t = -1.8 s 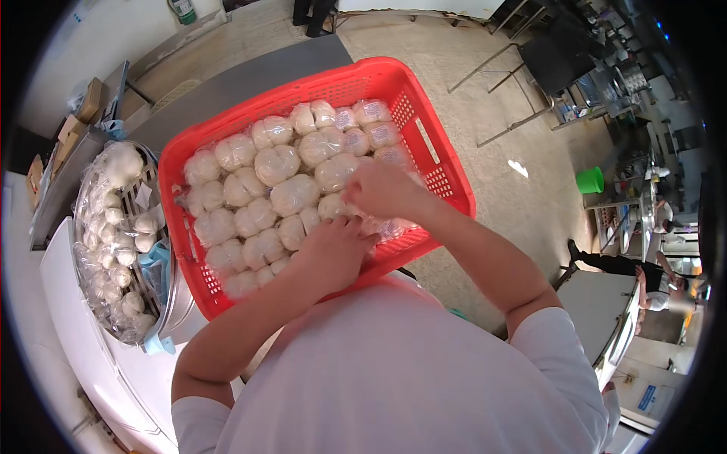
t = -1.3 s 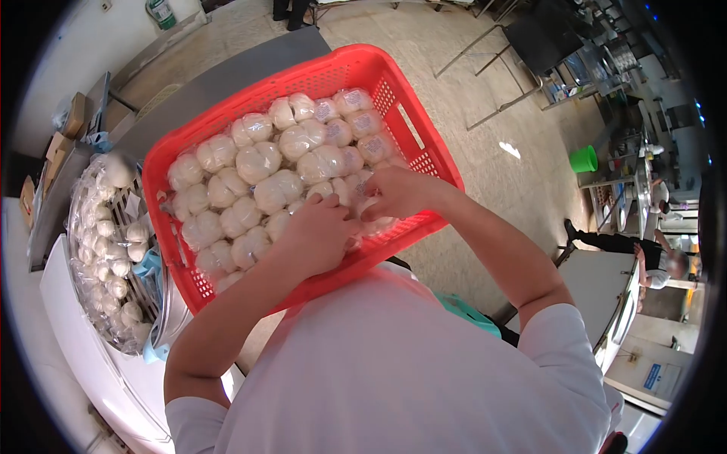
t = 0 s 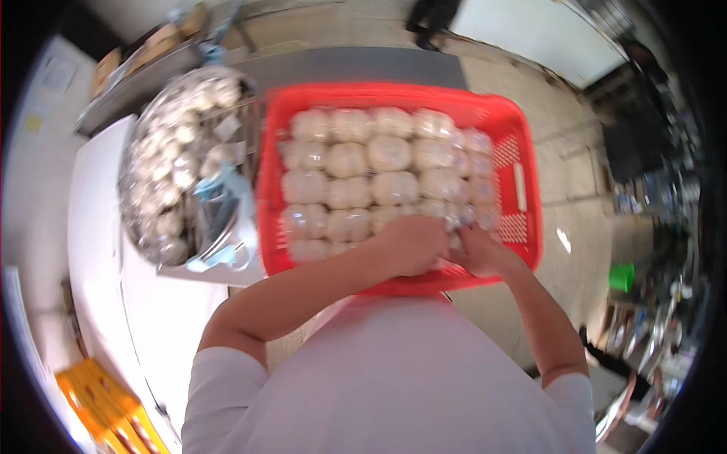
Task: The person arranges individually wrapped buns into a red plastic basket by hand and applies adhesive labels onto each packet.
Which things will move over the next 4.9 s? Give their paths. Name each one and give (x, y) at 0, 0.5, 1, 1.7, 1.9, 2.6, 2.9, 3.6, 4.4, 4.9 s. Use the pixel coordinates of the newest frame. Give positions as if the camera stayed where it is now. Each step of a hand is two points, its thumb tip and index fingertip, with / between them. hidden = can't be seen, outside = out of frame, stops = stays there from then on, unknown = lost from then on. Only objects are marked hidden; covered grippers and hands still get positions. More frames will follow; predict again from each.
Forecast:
plastic-wrapped white bun: (226, 91) (226, 91) (217, 125) (435, 194) (478, 208) (478, 242) (472, 247) (496, 241) stops
left hand: (433, 263)/(434, 256) (218, 160)/(197, 145) (181, 132)/(184, 125) (470, 186)/(466, 168) (501, 172)/(519, 189) (470, 264)/(471, 242) (470, 262)/(478, 238) (501, 235)/(491, 232) (513, 250)/(520, 236) (502, 256)/(503, 244)
right hand: (443, 256)/(459, 231) (419, 230)/(438, 200) (323, 201)/(336, 152) (456, 184)/(455, 159) (495, 228)/(512, 178) (499, 244)/(488, 231) (502, 252)/(497, 249) (567, 261)/(564, 253) (524, 265)/(531, 255) (519, 268)/(521, 258)

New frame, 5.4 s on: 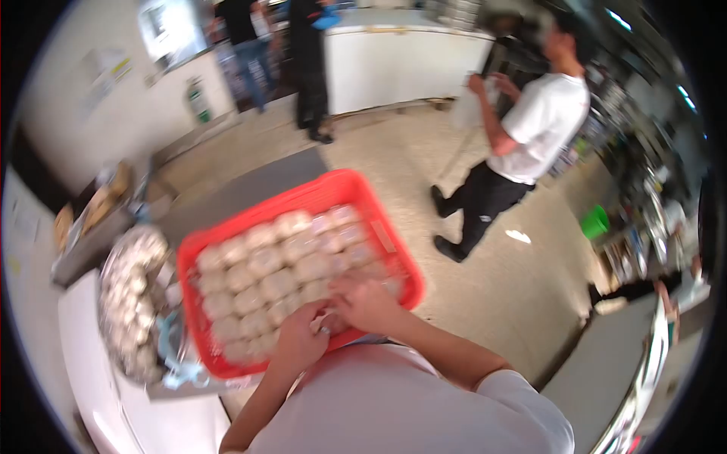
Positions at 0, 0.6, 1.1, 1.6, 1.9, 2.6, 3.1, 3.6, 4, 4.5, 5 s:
plastic-wrapped white bun: hidden hidden hidden hidden (120, 329) (125, 295) (196, 322) (234, 312) (279, 301) (351, 246) (335, 287)
left hand: (333, 318)/(330, 303) (153, 336)/(151, 329) (131, 317)/(134, 327) (126, 305)/(118, 306) (119, 314)/(115, 314) (119, 268)/(120, 269) (158, 290)/(178, 250) (257, 330)/(250, 291) (308, 312)/(307, 293) (335, 296)/(331, 288) (325, 303)/(319, 283)
right hand: (338, 298)/(336, 289) (189, 347)/(185, 345) (199, 352)/(197, 349) (202, 349)/(200, 345) (203, 350)/(202, 346) (200, 318)/(203, 303) (202, 286)/(198, 286) (231, 300)/(236, 290) (278, 311)/(266, 288) (345, 254)/(353, 232) (325, 279)/(340, 287)

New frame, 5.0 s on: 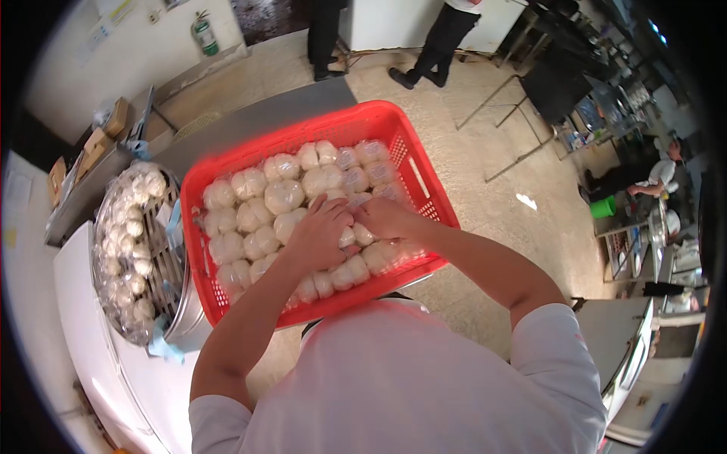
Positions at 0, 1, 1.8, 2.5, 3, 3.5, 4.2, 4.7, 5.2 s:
plastic-wrapped white bun: (366, 230) (353, 213) (356, 223) (371, 221) stops
left hand: (353, 248)/(348, 225) (362, 246)/(343, 195) (357, 247)/(342, 198) (358, 245)/(341, 200) (353, 246)/(341, 201) (344, 231)/(334, 201) (326, 260)/(315, 233) (138, 251)/(128, 250) (127, 248)/(127, 249)
right hand: (355, 220)/(369, 231) (341, 224)/(361, 211) (349, 209)/(360, 191) (356, 194)/(370, 164) (353, 214)/(360, 199) (384, 202)/(393, 202) (320, 180)/(342, 173) (301, 206)/(316, 180) (249, 264)/(257, 242)

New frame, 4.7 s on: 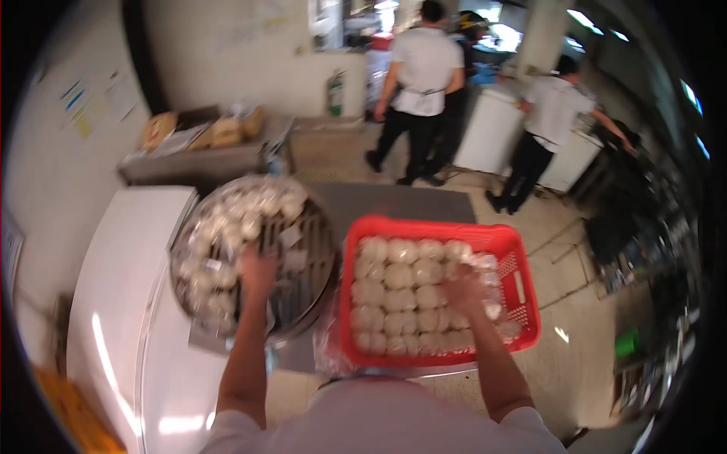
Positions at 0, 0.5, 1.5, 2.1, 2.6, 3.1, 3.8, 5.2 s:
plastic-wrapped white bun: (254, 260) (255, 257) (504, 312) (490, 294) (474, 313) (521, 273) (493, 304) (499, 313)
left hand: (271, 253)/(257, 245) (249, 242)/(245, 242) (519, 334)/(508, 296) (505, 309)/(492, 281) (488, 319)/(482, 295) (524, 252)/(534, 265) (493, 321)/(490, 306) (488, 334)/(489, 313)
right hand: (442, 283)/(457, 268) (410, 310)/(423, 295) (516, 287)/(509, 283) (504, 266)/(488, 267) (493, 288)/(481, 287) (525, 286)/(537, 253) (501, 314)/(504, 303) (457, 276)/(460, 265)

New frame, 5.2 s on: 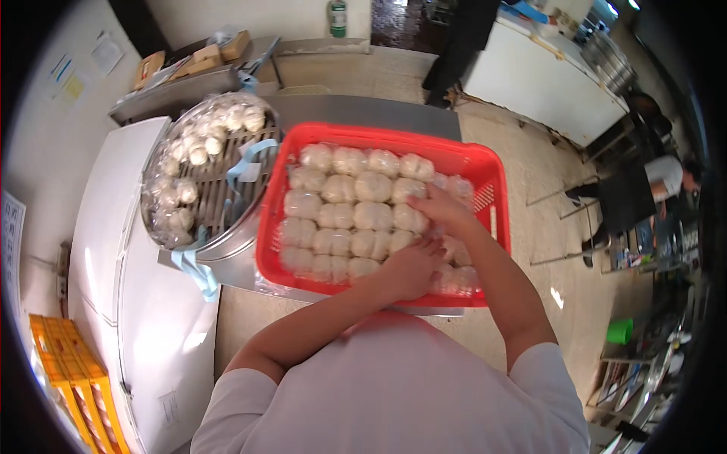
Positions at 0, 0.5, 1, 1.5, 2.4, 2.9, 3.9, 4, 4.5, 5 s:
plastic-wrapped white bun: (214, 144) (214, 144) (214, 144) (218, 139) (228, 127) (352, 228) (470, 196) (455, 218) (429, 225) (433, 225)
left hand: (435, 276)/(441, 249) (373, 221)/(367, 187) (270, 176)/(275, 161) (206, 136)/(188, 144) (211, 114)/(210, 106) (379, 210)/(383, 162) (444, 218)/(447, 208) (425, 230)/(433, 218) (410, 226)/(422, 211) (309, 160)/(312, 148)
right hand: (411, 198)/(424, 187) (398, 176)/(422, 162) (367, 172)/(368, 153) (350, 201)/(361, 186) (357, 207)/(376, 189) (361, 221)/(366, 218) (470, 198)/(480, 183) (455, 207)/(461, 200) (426, 196)/(433, 210) (388, 203)/(406, 176)

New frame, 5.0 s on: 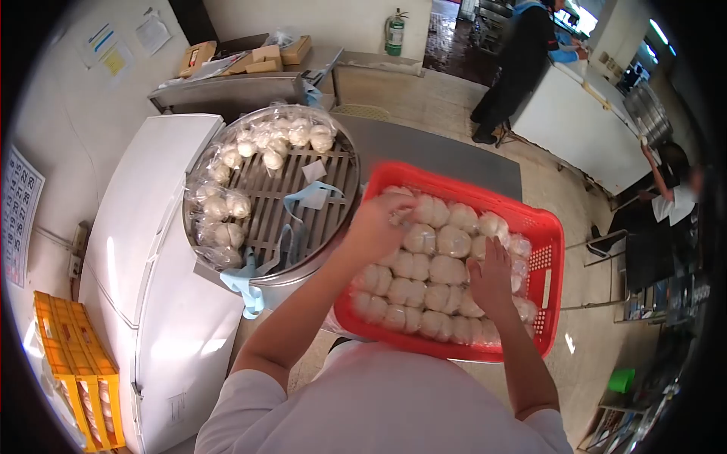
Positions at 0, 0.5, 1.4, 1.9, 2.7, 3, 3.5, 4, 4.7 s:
plastic-wrapped white bun: (274, 155) (273, 157) (392, 243) (481, 307) (568, 264) (535, 267) (511, 284) hidden hidden
left hand: (412, 216)/(416, 204) (272, 150)/(258, 151) (399, 223)/(400, 218) (514, 346)/(520, 301) (578, 255)/(571, 280) (516, 289)/(520, 278) (500, 289)/(516, 283) (495, 302)/(502, 285) (441, 296)/(452, 280)
right hand: (469, 263)/(488, 238) (383, 273)/(397, 247) (413, 268)/(433, 233) (519, 293)/(516, 287) (580, 285)/(598, 258) (550, 282)/(557, 271) (527, 291)/(521, 281) (514, 288)/(507, 273) (473, 239)/(490, 218)

